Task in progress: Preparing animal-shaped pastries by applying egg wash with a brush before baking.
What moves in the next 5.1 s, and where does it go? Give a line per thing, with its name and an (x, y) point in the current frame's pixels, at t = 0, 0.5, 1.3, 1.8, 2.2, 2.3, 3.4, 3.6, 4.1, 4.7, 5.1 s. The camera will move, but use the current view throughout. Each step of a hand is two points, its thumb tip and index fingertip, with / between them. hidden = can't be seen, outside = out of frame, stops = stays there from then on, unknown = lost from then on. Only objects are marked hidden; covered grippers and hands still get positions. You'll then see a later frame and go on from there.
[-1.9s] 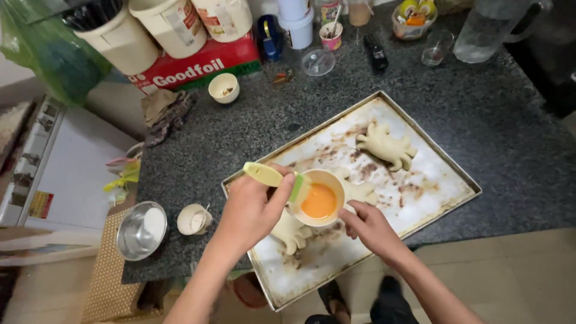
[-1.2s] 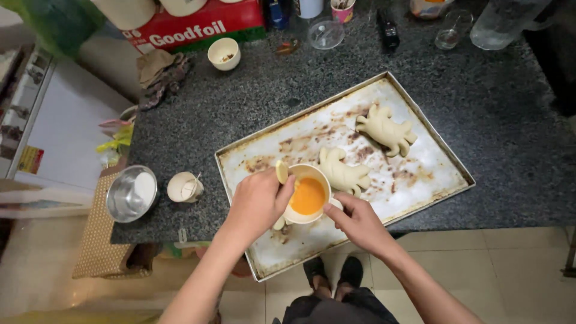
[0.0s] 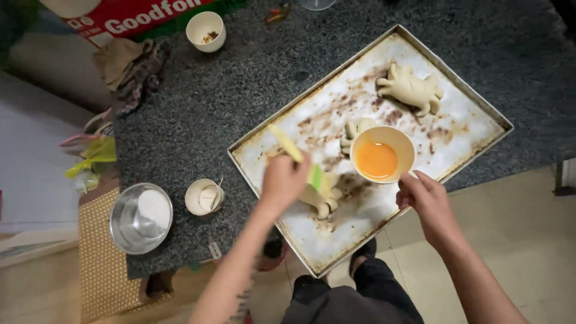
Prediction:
yellow and green pastry brush: (301, 160) (317, 174) (300, 223) (284, 183) (292, 173) (300, 184) (332, 212) (350, 234) (307, 204) (291, 219) (331, 232)
cream cup of egg wash: (383, 155) (391, 159) (390, 153) (390, 157) (390, 156) (393, 157) (401, 160) (401, 158) (400, 163) (388, 167) (392, 160)
left hand: (311, 159)/(307, 173) (322, 171)/(316, 189) (302, 218)/(302, 214) (287, 178)/(292, 178) (297, 173)/(296, 170) (302, 179)/(305, 174) (328, 207)/(329, 210) (345, 227)/(342, 228) (323, 202)/(323, 201) (304, 218)/(305, 213) (327, 226)/(331, 222)
right hand: (404, 175)/(401, 189) (412, 179)/(411, 193) (415, 174)/(412, 187) (415, 175)/(411, 188) (413, 178)/(413, 191) (415, 177)/(416, 192) (422, 179)/(418, 190) (422, 179)/(418, 190) (422, 181)/(421, 196) (412, 186)/(410, 200) (412, 182)/(413, 196)

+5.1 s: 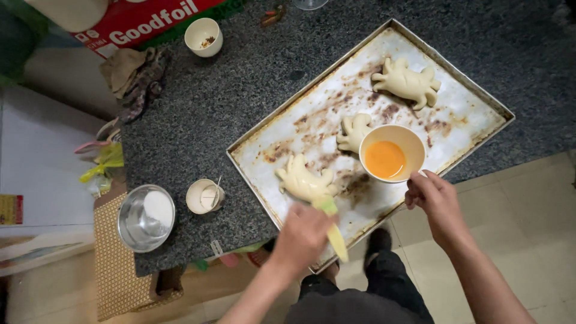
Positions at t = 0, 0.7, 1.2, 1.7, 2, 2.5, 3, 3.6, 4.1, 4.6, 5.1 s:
yellow and green pastry brush: (332, 227) (341, 218) (337, 206) (338, 196) (346, 206) (409, 134) (410, 136) (313, 93) (312, 107) (404, 178) (373, 174)
cream cup of egg wash: (392, 153) (401, 143) (404, 141) (407, 142) (402, 149) (402, 157) (406, 159) (417, 134) (446, 129) (443, 120) (435, 115)
left hand: (329, 221)/(332, 216) (329, 211)/(332, 210) (339, 210)/(342, 204) (330, 201)/(331, 199) (334, 199)/(337, 199) (421, 132)/(412, 134) (421, 137)/(409, 139) (331, 91)/(327, 106) (333, 102)/(328, 125) (390, 167)/(392, 165) (370, 179)/(373, 176)
right hand: (413, 174)/(414, 189) (428, 158)/(431, 174) (432, 151)/(438, 165) (433, 153)/(437, 169) (428, 162)/(429, 174) (430, 170)/(437, 184) (431, 170)/(439, 184) (444, 155)/(442, 166) (467, 150)/(462, 162) (472, 139)/(466, 152) (468, 131)/(463, 144)

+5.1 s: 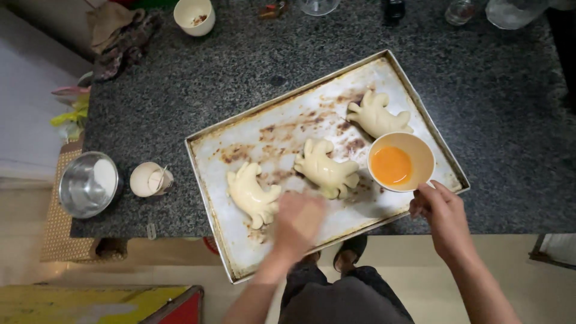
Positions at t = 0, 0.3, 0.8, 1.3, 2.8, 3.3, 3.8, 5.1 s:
yellow and green pastry brush: (320, 203) (325, 220) (289, 165) (313, 169) (321, 184) (343, 220) (320, 223) (348, 205)
cream cup of egg wash: (400, 162) (402, 161) (402, 160) (405, 158) (417, 169) (401, 169) (400, 168) (405, 158)
left hand: (317, 207)/(320, 206) (324, 201)/(319, 213) (301, 165)/(301, 158) (307, 170)/(316, 164) (335, 189)/(336, 185) (345, 208)/(344, 210) (327, 214)/(326, 213) (341, 196)/(341, 196)
right hand: (425, 187)/(417, 197) (425, 184)/(418, 195) (425, 183)/(418, 195) (424, 183)/(421, 195) (436, 192)/(428, 201) (423, 192)/(418, 203) (420, 195)/(413, 205) (430, 178)/(426, 191)

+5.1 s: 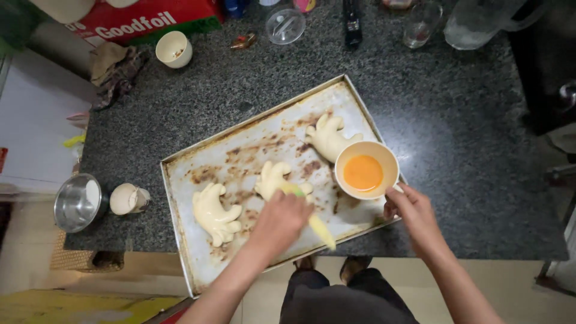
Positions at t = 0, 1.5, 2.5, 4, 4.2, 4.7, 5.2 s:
yellow and green pastry brush: (311, 216) (271, 189) (289, 176) (300, 96) (339, 114) (305, 100) (309, 161)
cream cup of egg wash: (366, 170) (361, 171) (358, 170) (396, 162) (416, 162) (418, 168) (416, 159)
left hand: (303, 207)/(305, 207) (264, 190)/(275, 184) (294, 173)/(301, 172) (312, 98)/(315, 103) (340, 109)/(338, 120) (314, 99)/(312, 113) (313, 154)/(317, 154)
right hand: (389, 189)/(386, 202) (386, 187)/(385, 201) (378, 188)/(377, 206) (416, 188)/(405, 196) (435, 191)/(421, 195) (438, 195)/(424, 201) (435, 186)/(423, 197)

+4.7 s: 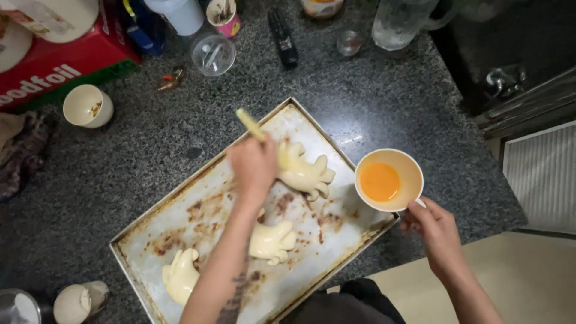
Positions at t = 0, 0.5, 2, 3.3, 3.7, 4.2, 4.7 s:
yellow and green pastry brush: (265, 140) (285, 204) (289, 171) (331, 216) (339, 194) (312, 180) (300, 210)
cream cup of egg wash: (389, 180) (386, 174) (379, 171) (398, 175) (402, 176) (399, 179) (388, 183)
left hand: (274, 138)/(274, 152) (288, 195)/(292, 193) (282, 176)/(292, 164) (327, 204)/(326, 203) (334, 195)/(337, 192) (325, 182)/(325, 183) (309, 206)/(312, 203)
right hand: (414, 204)/(403, 211) (410, 196)/(401, 209) (406, 194)/(397, 206) (421, 200)/(410, 210) (424, 200)/(413, 207) (422, 206)/(413, 216) (412, 208)/(402, 215)

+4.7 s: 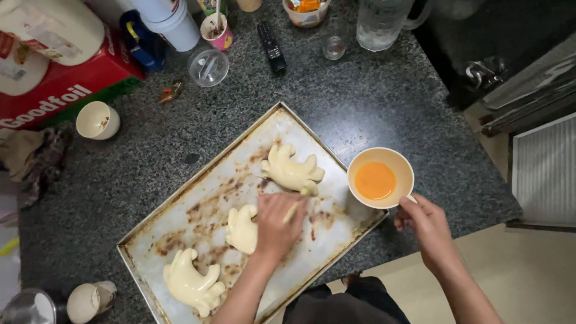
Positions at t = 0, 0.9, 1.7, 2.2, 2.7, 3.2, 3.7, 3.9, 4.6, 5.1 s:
yellow and green pastry brush: (294, 207) (293, 168) (318, 178) (325, 190) (295, 184) (262, 160) (271, 154) (262, 182) (290, 200) (302, 173)
cream cup of egg wash: (381, 178) (387, 173) (397, 173) (398, 174) (393, 171) (390, 171) (391, 169) (392, 168) (398, 168) (399, 168)
left hand: (303, 203)/(305, 200) (293, 172)/(292, 168) (309, 177)/(312, 168) (319, 192)/(322, 185) (311, 183)/(309, 179) (264, 161)/(264, 149) (261, 165)/(276, 152) (266, 179)/(271, 172) (286, 191)/(290, 187) (295, 174)/(302, 161)
right hand: (405, 201)/(396, 208) (412, 195)/(403, 202) (423, 192)/(416, 204) (423, 192)/(417, 206) (417, 190)/(411, 200) (414, 188)/(410, 201) (414, 188)/(407, 197) (416, 188)/(408, 196) (420, 187)/(411, 195) (422, 188)/(413, 195)

